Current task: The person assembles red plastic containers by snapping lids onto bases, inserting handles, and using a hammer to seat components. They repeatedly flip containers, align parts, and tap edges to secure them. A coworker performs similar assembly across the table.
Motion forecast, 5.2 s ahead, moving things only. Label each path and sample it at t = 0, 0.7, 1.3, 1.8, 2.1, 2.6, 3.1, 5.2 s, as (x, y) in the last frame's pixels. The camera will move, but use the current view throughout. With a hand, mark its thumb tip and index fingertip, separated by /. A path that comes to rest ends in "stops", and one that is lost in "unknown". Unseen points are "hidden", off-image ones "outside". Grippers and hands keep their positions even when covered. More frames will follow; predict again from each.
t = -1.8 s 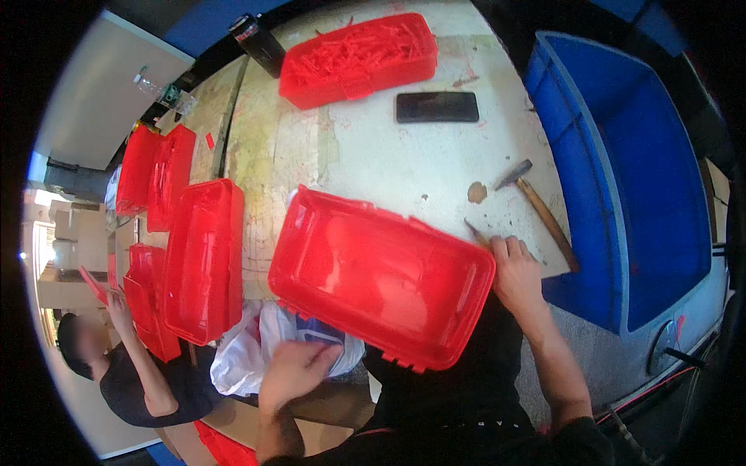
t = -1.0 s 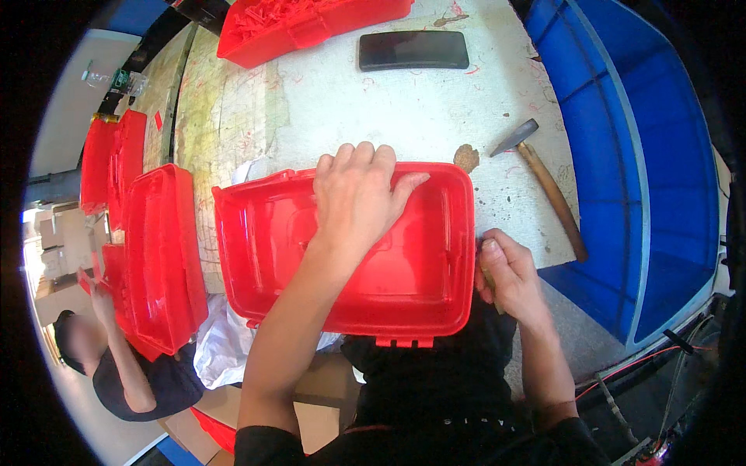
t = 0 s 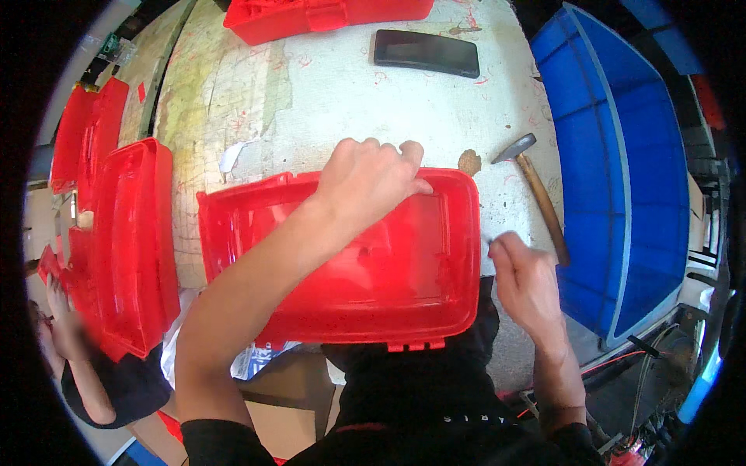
yellow-handled trimming knife: (491, 242) (500, 281) (501, 238) (498, 237) (497, 236) (494, 235) (506, 256) (481, 299)
left hand: (422, 186)/(394, 164) (435, 178)/(411, 163) (436, 182)/(407, 158) (423, 166)/(396, 146) (416, 167)/(391, 146) (411, 165)/(390, 148) (410, 166)/(388, 150) (421, 164)/(403, 148)
right hand: (496, 251)/(500, 255) (504, 291)/(510, 299) (488, 250)/(498, 236) (536, 265)/(539, 271) (528, 278)/(520, 280) (503, 239)/(505, 247) (492, 274)/(508, 275) (483, 304)/(481, 313)

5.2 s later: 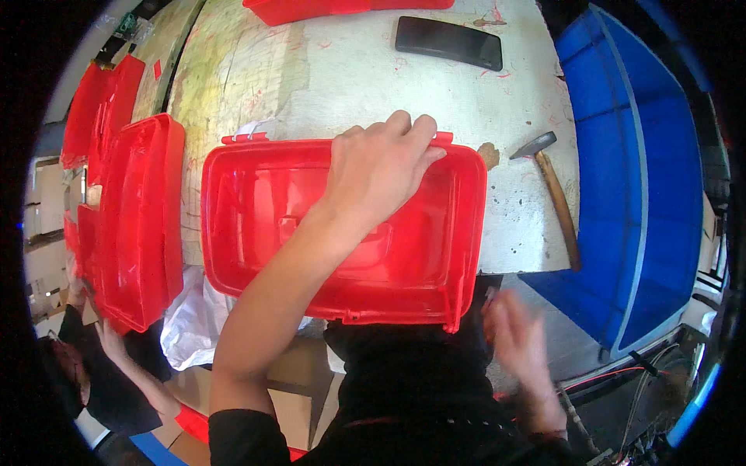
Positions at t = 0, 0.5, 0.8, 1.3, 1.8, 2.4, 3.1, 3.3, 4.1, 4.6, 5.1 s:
red plastic toolbox lid: (344, 231) (335, 225) (339, 223) (328, 224) (199, 338) (326, 243) (361, 340) (344, 386) (355, 361) (284, 332) (298, 240)
yellow-handled trimming knife: (490, 297) (512, 225) (502, 274) (496, 237) (548, 268) (516, 177) (499, 132) (478, 140) (438, 330) (501, 204) (494, 185)
left hand: (439, 153)/(420, 136) (442, 148)/(429, 136) (443, 142)/(432, 128) (439, 150)/(415, 122) (391, 246)/(483, 245) (424, 273)/(444, 237) (284, 252)/(307, 243) (296, 348)/(316, 295) (332, 368)/(351, 314) (256, 298)/(290, 263) (291, 218)/(303, 207)
right hand: (491, 303)/(488, 312) (510, 231)/(519, 244) (497, 284)/(508, 297) (480, 247)/(493, 240) (545, 283)/(541, 266) (508, 184)/(505, 177) (489, 148)/(485, 135) (481, 157)/(456, 155) (443, 347)/(445, 344) (491, 216)/(500, 212) outside

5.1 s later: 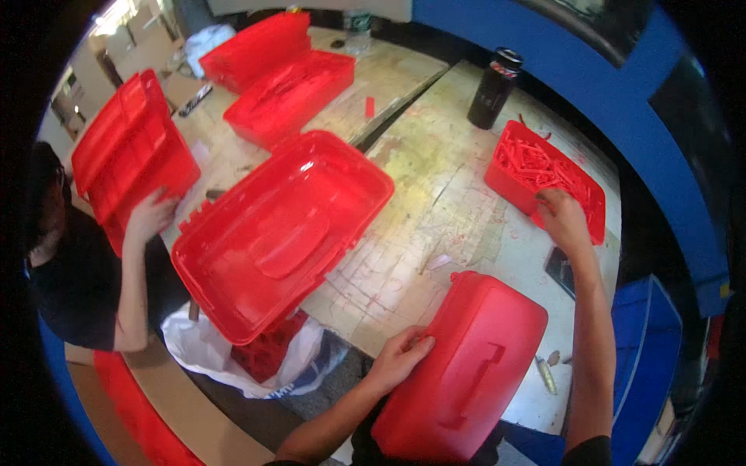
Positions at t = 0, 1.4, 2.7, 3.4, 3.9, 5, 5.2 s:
red plastic toolbox lid: (462, 367) (491, 394) (496, 428) (492, 429) (482, 437) outside outside
red U-shaped plastic handle: hidden (354, 463) (557, 440) (532, 441) (515, 457) outside outside
left hand: (432, 340)/(434, 334) (332, 457)/(344, 444) (478, 412)/(490, 402) (469, 417)/(478, 404) (546, 361)/(563, 379) outside/(536, 460) outside
right hand: (543, 208)/(540, 200) outside/(387, 458) (542, 456)/(541, 445) (523, 449)/(518, 446) outside/(502, 465) outside outside

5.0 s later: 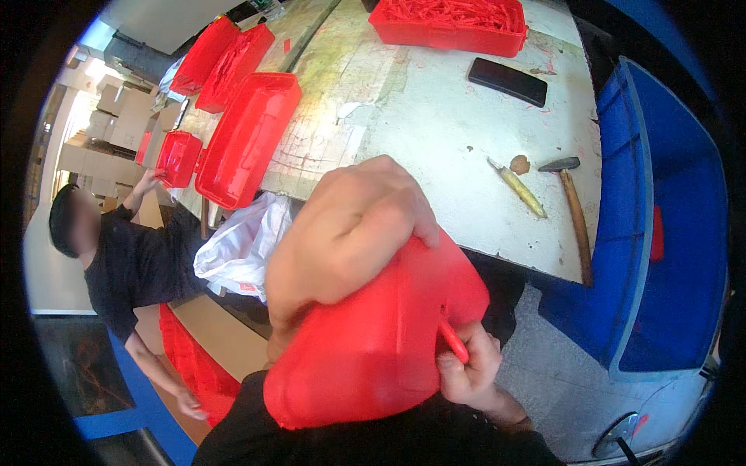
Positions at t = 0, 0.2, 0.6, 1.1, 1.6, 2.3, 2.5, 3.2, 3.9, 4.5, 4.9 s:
red plastic toolbox lid: (379, 338) (392, 352) (446, 253) (235, 79) (219, 128) (247, 136) stops
red plastic toolbox lid: (657, 233) (657, 233) (657, 233) (657, 233) (657, 233) (624, 230) (622, 235) hidden (402, 174) (401, 169) (401, 163)
thin red plastic hinge strip: hidden hidden hidden hidden hidden hidden hidden hidden hidden outside (559, 188)
left hand: (413, 248)/(411, 235) (436, 261)/(437, 267) (396, 389)/(426, 323) (284, 210)/(283, 179) (251, 151)/(247, 146) (257, 134)/(249, 130) (294, 145)/(293, 146) (460, 122)/(470, 97) (335, 163)/(334, 149) (323, 163)/(318, 157) (505, 273)/(513, 237)
right hand: (428, 350)/(446, 343) (434, 350)/(454, 345) (478, 332)/(492, 304) (293, 164)/(276, 154) (645, 171)/(637, 165) (614, 234)/(624, 224) (608, 254)/(612, 233) unknown

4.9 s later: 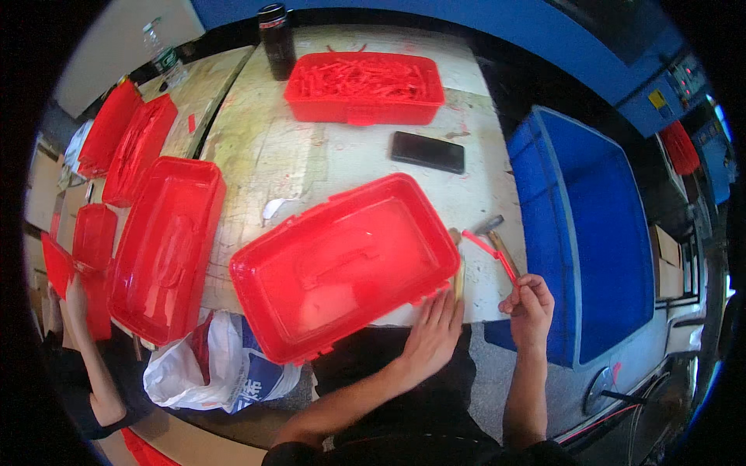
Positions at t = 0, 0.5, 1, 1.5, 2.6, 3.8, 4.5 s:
red plastic toolbox lid: (344, 266) (344, 266) (344, 266) (355, 288) (393, 333) (394, 321) (391, 320)
thin red plastic hinge strip: (495, 254) (463, 317) (425, 364) (476, 250) (385, 242) (380, 232) hidden
left hand: (457, 330)/(457, 300) (430, 308)/(436, 299) (425, 323)/(448, 327) (394, 210)/(393, 197) (370, 247)/(360, 239) (369, 229)/(365, 221) (370, 224)/(366, 221)
right hand: (523, 285)/(520, 280) (500, 328)/(493, 323) (441, 359)/(441, 351) (476, 263)/(477, 243) (392, 247)/(405, 247) (387, 229)/(397, 234) (386, 222)/(396, 231)

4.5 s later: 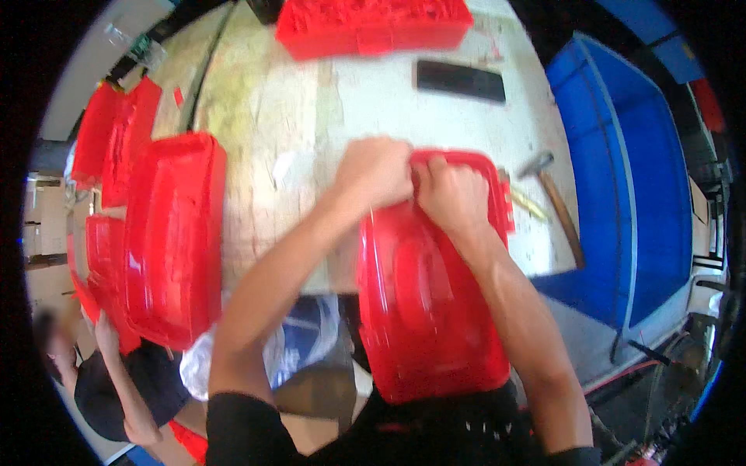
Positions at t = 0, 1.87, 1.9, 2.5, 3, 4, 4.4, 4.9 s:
red plastic toolbox lid: (434, 277) (436, 281) (436, 281) (426, 274) (418, 260) (420, 264) (420, 264) (393, 242)
thin red plastic hinge strip: hidden (414, 183) (414, 184) (424, 175) (406, 161) hidden hidden hidden
thin red plastic hinge strip: hidden hidden hidden hidden hidden (482, 211) (492, 289) (575, 284)
left hand: (402, 169)/(397, 166) (401, 182)/(394, 176) (402, 182)/(395, 175) (405, 173)/(386, 165) (394, 170)/(377, 153) (480, 205)/(497, 198) (499, 258)/(517, 260) (475, 236)/(478, 218)
right hand: (421, 165)/(434, 174) (420, 179)/(415, 190) (421, 180)/(416, 192) (436, 84)/(441, 82) (384, 30)/(372, 23) (486, 269)/(492, 268) (529, 286)/(518, 260) (587, 288)/(563, 297)

